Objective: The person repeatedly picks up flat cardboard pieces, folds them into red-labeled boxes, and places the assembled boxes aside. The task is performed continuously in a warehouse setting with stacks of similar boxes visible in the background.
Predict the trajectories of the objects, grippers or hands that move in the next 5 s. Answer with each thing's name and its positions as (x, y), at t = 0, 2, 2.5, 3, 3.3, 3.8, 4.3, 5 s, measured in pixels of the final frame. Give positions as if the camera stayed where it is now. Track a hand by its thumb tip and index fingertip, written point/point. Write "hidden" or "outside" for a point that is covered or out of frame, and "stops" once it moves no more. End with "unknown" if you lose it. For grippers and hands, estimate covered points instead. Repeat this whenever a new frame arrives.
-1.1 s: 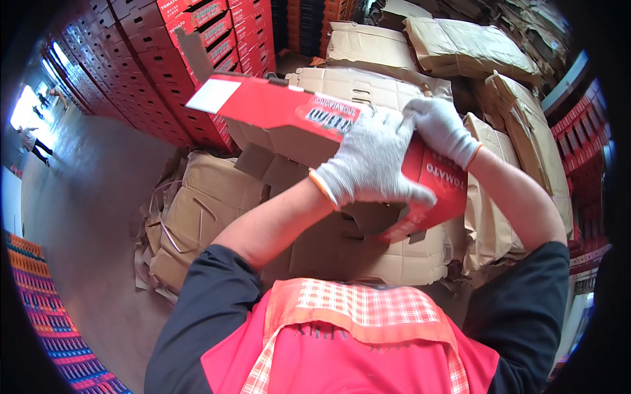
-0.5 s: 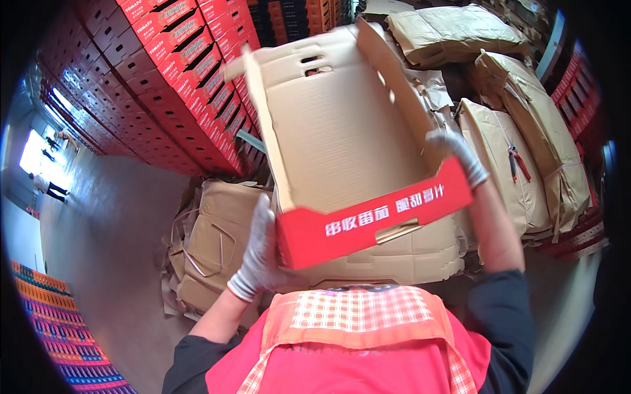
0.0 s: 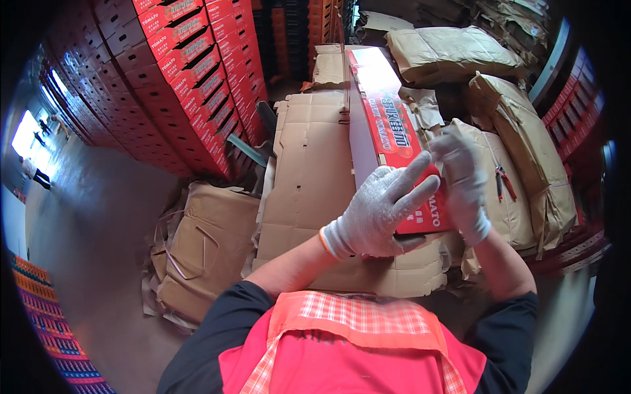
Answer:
red cardboard tomato box: (389, 143) (363, 199) (356, 198) (377, 175) (333, 197) (341, 193) (335, 191) (361, 162)
left hand: (424, 237)/(439, 177) (325, 206)/(312, 202) (291, 240)/(294, 213) (308, 227)/(308, 214) (364, 262)/(373, 263) (406, 223)/(387, 164) (415, 233)/(395, 171) (283, 242)/(290, 203)
right hand: (462, 154)/(451, 134) (410, 211)/(420, 201) (410, 256)/(411, 226) (437, 184)/(432, 162) (380, 197)/(365, 157) (423, 142)/(432, 120) (415, 155)/(421, 155) (428, 154)/(422, 134)

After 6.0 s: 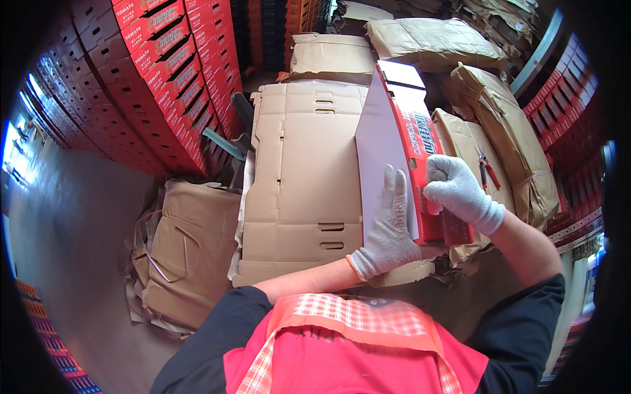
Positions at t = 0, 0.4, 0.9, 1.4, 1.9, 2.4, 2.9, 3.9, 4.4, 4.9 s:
red cardboard tomato box: (404, 153) (392, 147) (302, 183) (516, 288) (414, 340) (398, 332) (389, 327) hidden hidden hidden
red cardboard tomato box: (320, 167) (320, 167) (320, 167) (320, 167) (320, 167) hidden hidden (327, 177) (337, 172) (337, 184)
left hand: (441, 249)/(405, 171) (412, 248)/(394, 180) (252, 246)/(234, 222) (316, 324)/(326, 311) (349, 359)/(354, 356) (356, 347)/(361, 344) (340, 343)/(342, 343) (260, 187)/(246, 186) (277, 197)/(257, 190) (302, 198)/(286, 180)
right hand: (417, 194)/(429, 185) (338, 174)/(340, 163) (325, 250)/(313, 216) (469, 326)/(508, 316) (382, 363)/(398, 352) (375, 351)/(386, 343) (356, 341)/(367, 333) (394, 202)/(414, 195) (401, 209)/(419, 196) (377, 212)/(383, 195)

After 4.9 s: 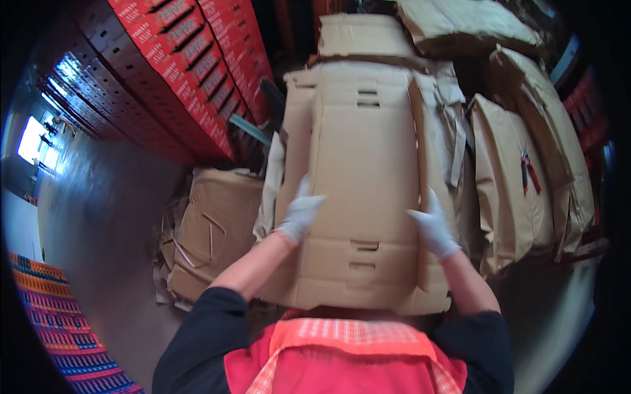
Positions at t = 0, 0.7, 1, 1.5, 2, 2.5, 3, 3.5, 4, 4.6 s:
red cardboard tomato box: (365, 177) (368, 176) (368, 209) (367, 181) (396, 157) (321, 187) (321, 183) (312, 198) (348, 174) (405, 149)
left hand: (325, 191)/(309, 171) (324, 209)/(316, 205) (323, 293)/(316, 279) (300, 203)/(292, 185) (363, 244)/(373, 242) (409, 251)/(384, 162) (422, 237)/(391, 166) (363, 172)/(345, 94) (347, 292)/(344, 234) (450, 269)/(393, 178)
right hand: (407, 211)/(416, 192) (429, 215)/(433, 202) (413, 309)/(404, 291) (414, 212)/(429, 188) (466, 206)/(463, 142) (392, 132)/(404, 107) (438, 147)/(458, 153) (367, 187)/(352, 128) (413, 203)/(411, 204) (419, 225)/(438, 187)

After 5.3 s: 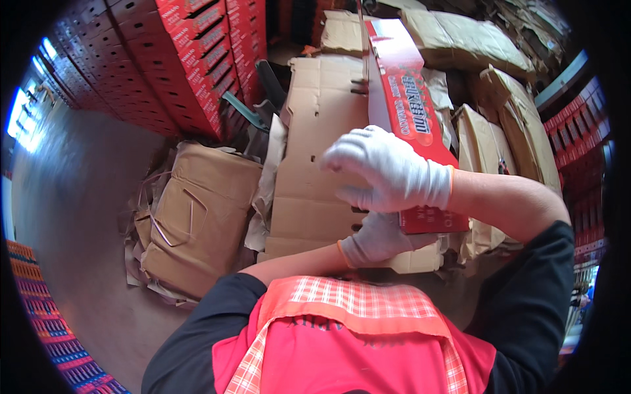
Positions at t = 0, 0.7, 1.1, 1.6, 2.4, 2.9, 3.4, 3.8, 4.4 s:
red cardboard tomato box: (406, 128) (352, 161) (375, 190) (368, 221) (414, 161) (367, 176) (357, 164) (356, 173) (378, 147)
left hand: (430, 243)/(425, 189) (304, 206)/(314, 170) (299, 222)/(309, 214) (289, 310)/(321, 280) (334, 208)/(339, 201) (411, 250)/(419, 198) (439, 221)/(418, 160) (454, 179)/(426, 100) (351, 254)/(344, 173)
right hand: (354, 170)/(347, 149) (417, 161)/(414, 161) (406, 260)/(400, 236) (410, 311)/(396, 286) (472, 178)/(465, 147) (433, 121)/(442, 98) (458, 144)/(467, 157) (416, 126)/(415, 121) (416, 180)/(411, 184)

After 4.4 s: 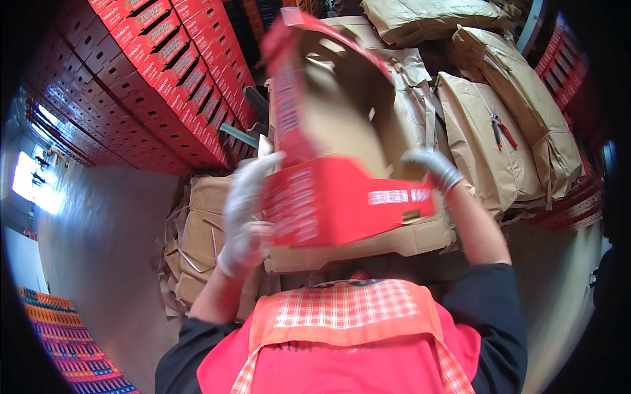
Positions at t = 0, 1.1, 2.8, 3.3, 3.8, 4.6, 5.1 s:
red cardboard tomato box: (340, 138) (383, 124) (434, 313) (430, 312) (437, 312) (452, 308) hidden
red cardboard tomato box: (394, 241) (394, 241) (394, 241) hidden hidden (355, 156) (349, 164)
left hand: (299, 235)/(289, 168) (425, 224)/(411, 162) (385, 328)/(385, 328) (385, 325)/(387, 325) (375, 343)/(381, 343) (273, 164)/(265, 156) (259, 168)/(266, 168)
right hand: (402, 161)/(400, 166) (340, 156)/(341, 142) (399, 336)/(416, 327) (395, 331)/(411, 325) (401, 327)/(411, 319) (401, 172)/(422, 168) (424, 170)/(421, 179)

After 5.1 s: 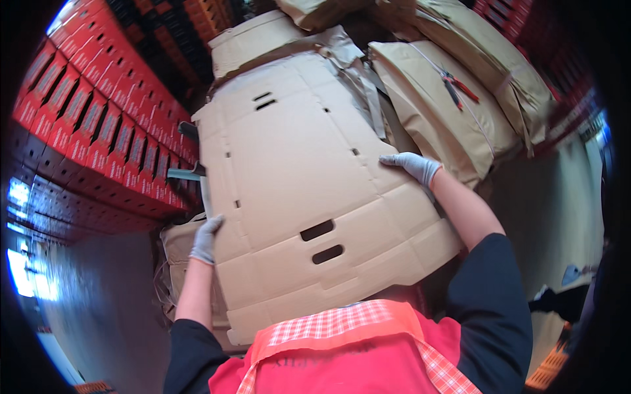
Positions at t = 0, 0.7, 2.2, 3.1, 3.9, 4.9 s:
red cardboard tomato box: (296, 182) (296, 186) (276, 173) (233, 208) (226, 223) (266, 146)
left hand: (210, 214)/(217, 210) (228, 257)/(219, 235) (331, 231)/(339, 231) (339, 206)/(280, 156) (187, 181)/(194, 134) (390, 217)/(272, 184)
right hand: (381, 160)/(380, 169) (398, 154)/(384, 142) (341, 190)/(292, 132) (322, 115)/(348, 113) (271, 202)/(233, 156) (331, 180)/(325, 145)

